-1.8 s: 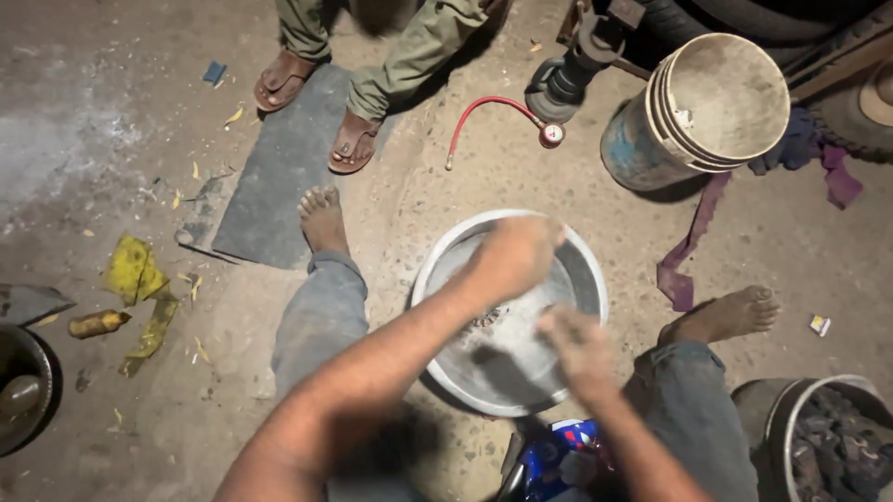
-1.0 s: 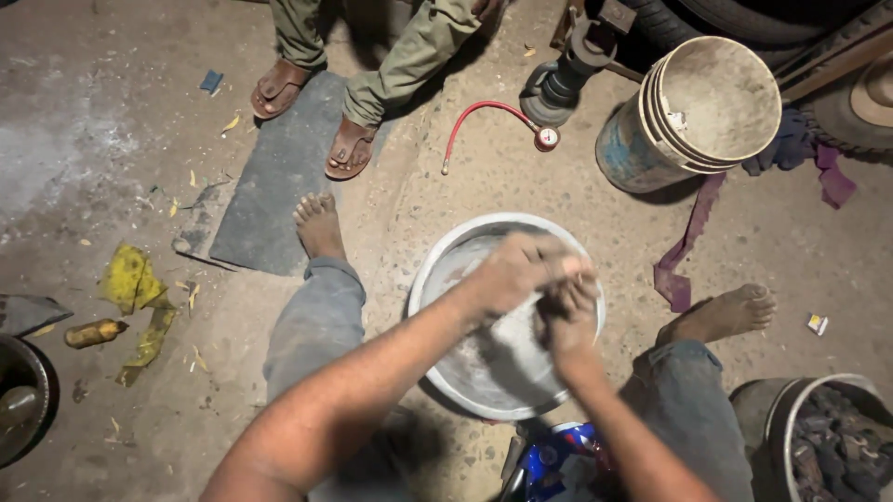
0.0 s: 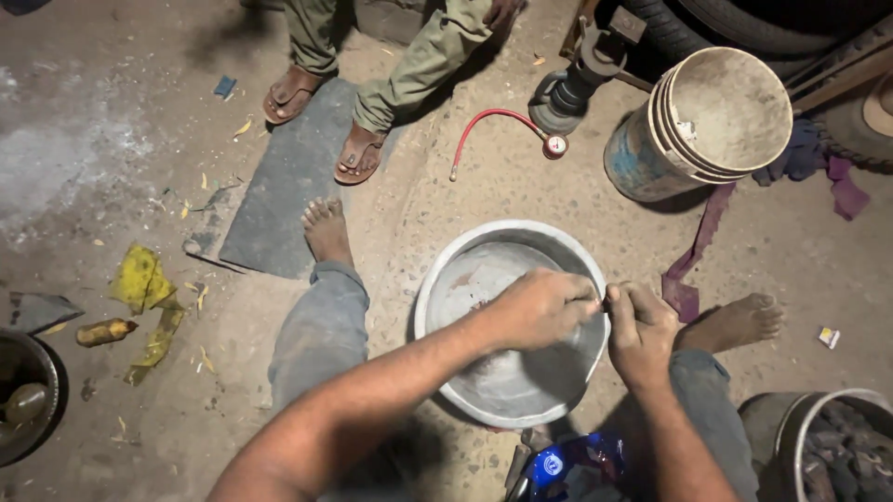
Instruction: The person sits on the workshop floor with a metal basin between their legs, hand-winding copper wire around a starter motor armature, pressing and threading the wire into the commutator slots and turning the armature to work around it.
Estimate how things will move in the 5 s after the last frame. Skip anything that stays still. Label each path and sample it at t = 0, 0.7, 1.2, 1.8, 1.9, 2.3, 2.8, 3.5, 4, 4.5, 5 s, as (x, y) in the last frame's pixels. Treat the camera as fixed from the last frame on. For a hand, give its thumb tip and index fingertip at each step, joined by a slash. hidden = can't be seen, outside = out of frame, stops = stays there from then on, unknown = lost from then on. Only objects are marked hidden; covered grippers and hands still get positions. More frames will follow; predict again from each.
round slotted armature with copper coils: (575, 318) (574, 292) (578, 289) (571, 286) (573, 279) (575, 295) (567, 296) (571, 338) (559, 288) (572, 305) (561, 291)
left hand: (589, 298)/(585, 299) (582, 272)/(589, 285) (594, 284)/(590, 279) (593, 284)/(584, 280) (590, 283)/(577, 275) (585, 284)/(575, 276) (589, 293)/(561, 291) (588, 331)/(572, 327) (569, 266)/(555, 282) (589, 278)/(578, 288) (580, 269)/(565, 292)
right hand: (607, 294)/(601, 303) (568, 303)/(578, 273) (571, 293)/(585, 261) (576, 291)/(584, 259) (579, 289)/(591, 260) (562, 309)/(579, 264) (567, 305)/(570, 279) (558, 339)/(565, 371) (561, 309)/(583, 291) (577, 314)/(567, 317) (584, 304)/(590, 297)

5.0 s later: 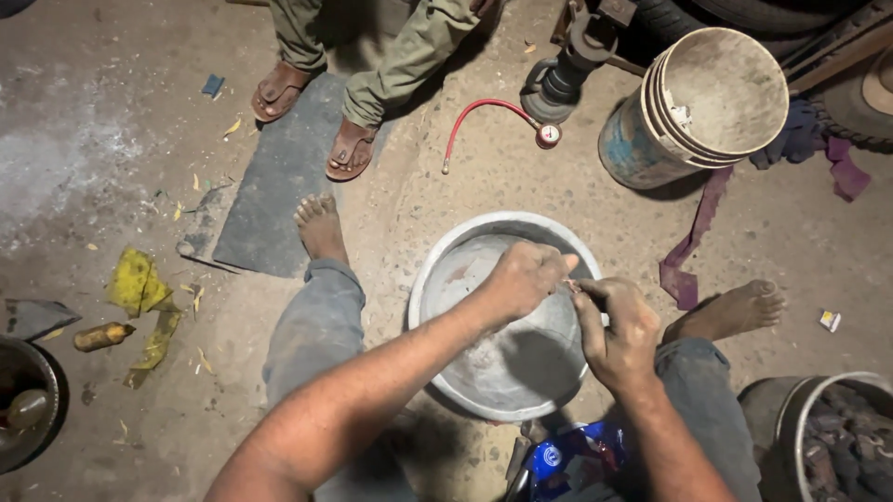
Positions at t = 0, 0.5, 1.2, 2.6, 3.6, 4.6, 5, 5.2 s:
round slotted armature with copper coils: (555, 283) (561, 279) (564, 279) hidden (548, 259) (534, 272) (554, 284) (558, 287)
thin copper wire: hidden (573, 282) hidden hidden hidden (591, 301) (592, 320) (593, 336)
right hand: (579, 296)/(585, 288) (575, 292)/(584, 270) (571, 303)/(591, 278) (527, 315)/(530, 316) (639, 297)/(646, 271) (609, 315)/(628, 270) (593, 295)/(608, 270) (586, 290)/(600, 265)

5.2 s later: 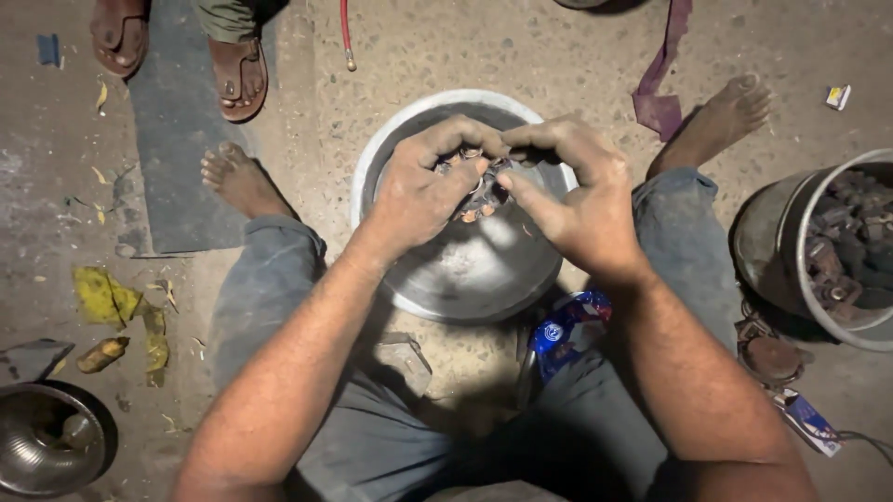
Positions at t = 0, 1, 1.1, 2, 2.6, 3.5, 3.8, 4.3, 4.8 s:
round slotted armature with copper coils: (476, 183) (462, 180) (467, 181) (455, 198) (463, 192) (467, 182) (466, 197) (458, 188) (465, 173)
thin copper wire: (527, 230) (559, 235) (556, 248) (511, 243) (483, 240) (506, 269) (486, 262) (540, 205) (511, 253)
left hand: (485, 165)/(497, 146) (483, 163)/(481, 154) (485, 172)/(486, 157) (484, 175)/(480, 170) (490, 170)/(488, 166) (498, 181)/(490, 164) (499, 179)/(490, 170) (494, 168)/(483, 163) (498, 163)/(489, 156)
right hand: (507, 176)/(515, 139) (571, 153)/(577, 151) (575, 146)/(582, 143) (561, 166)/(554, 140) (527, 158)/(531, 151) (521, 190)/(510, 170) (530, 188)/(525, 179) (569, 145)/(564, 132) (515, 191)/(512, 173)

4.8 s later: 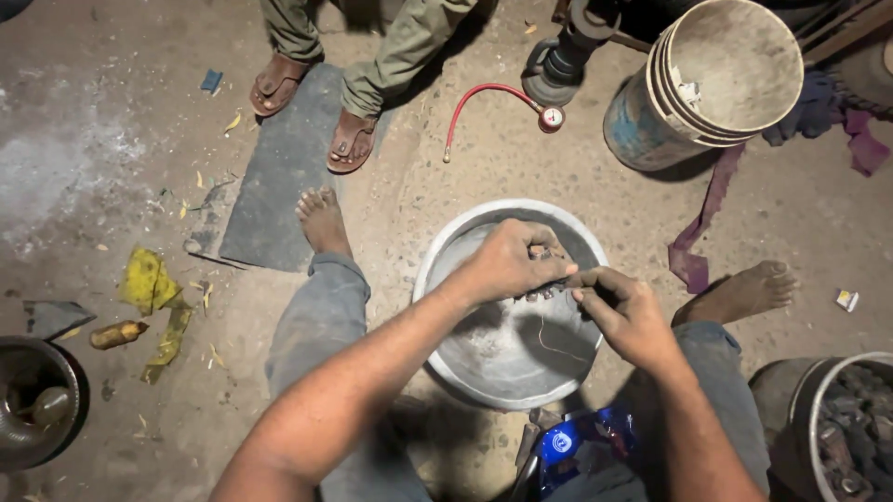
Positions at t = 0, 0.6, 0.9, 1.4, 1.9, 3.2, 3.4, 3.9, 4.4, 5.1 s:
round slotted armature with copper coils: (539, 271) (536, 279) (530, 263) (525, 255) (536, 283) (541, 279) (541, 285) (534, 286) (535, 290) (558, 291)
thin copper wire: (558, 350) (537, 343) (600, 319) (600, 327) (554, 362) (556, 361) (539, 345) (581, 287) (587, 291) (563, 365)
left hand: (570, 270)/(562, 263) (568, 278)/(559, 275) (562, 257)/(550, 261) (558, 249)/(542, 249) (568, 290)/(564, 271) (567, 287)/(565, 275) (569, 297)/(567, 285) (569, 282)/(560, 270) (562, 303)/(560, 287) (583, 289)/(581, 273)
right hand: (575, 297)/(573, 283) (588, 286)/(589, 283) (610, 286)/(612, 281) (616, 294)/(618, 280) (572, 299)/(571, 291) (583, 308)/(572, 291) (586, 299)/(583, 292) (607, 285)/(613, 283) (605, 289)/(610, 280) (603, 301)/(596, 293)

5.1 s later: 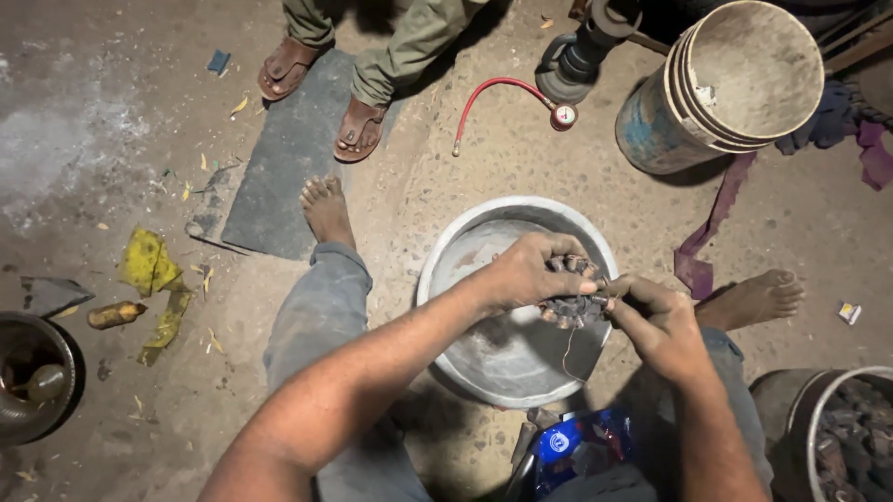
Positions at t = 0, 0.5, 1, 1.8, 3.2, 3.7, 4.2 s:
round slotted armature with copper coils: (568, 291) (562, 279) (559, 285) (551, 265) (552, 288) (552, 282) (551, 265)
thin copper wire: (568, 365) (559, 355) (594, 282) (549, 345) (584, 331) (537, 334) (546, 352)
left hand: (594, 290)/(592, 274) (590, 252)/(579, 255) (586, 259)/(569, 265) (573, 230)/(560, 237) (586, 253)/(572, 263) (581, 244)/(577, 257) (575, 231)/(567, 241)
right hand: (611, 303)/(604, 294) (604, 289)/(610, 286) (601, 286)/(601, 284) (571, 306)/(589, 312) (604, 293)/(595, 284) (579, 299)/(575, 291) (570, 306)/(571, 311)

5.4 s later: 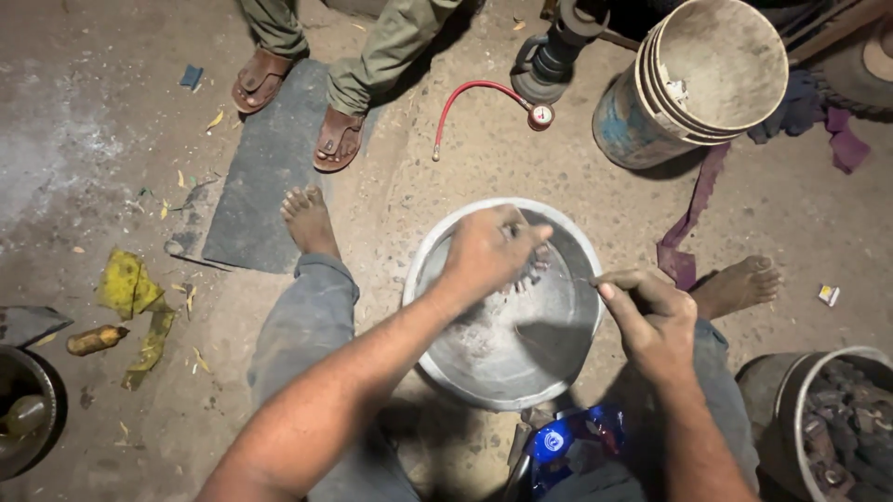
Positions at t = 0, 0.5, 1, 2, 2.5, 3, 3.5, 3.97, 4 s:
round slotted armature with copper coils: (516, 258) (528, 268) (524, 262) (528, 259) (529, 271) (529, 271) (528, 263) (509, 246) (509, 245)
thin copper wire: (586, 283) (529, 347) (532, 340) (527, 329) (521, 330) (529, 339) (529, 328) (569, 285) (569, 285)
left hand: (548, 232)/(529, 239) (557, 240)/(540, 248) (554, 227)/(539, 239) (558, 233)/(540, 241) (564, 245)/(543, 249) (561, 242)/(541, 250) (556, 235)/(539, 247) (530, 209)/(520, 228) (532, 208)/(522, 226)
right hand: (603, 284)/(602, 279) (562, 291)/(559, 286) (595, 286)/(589, 288) (567, 291)/(568, 288) (583, 277)/(587, 280) (561, 297)/(562, 274) (585, 284)/(578, 279) (601, 289)/(591, 284) (597, 286)/(589, 281)

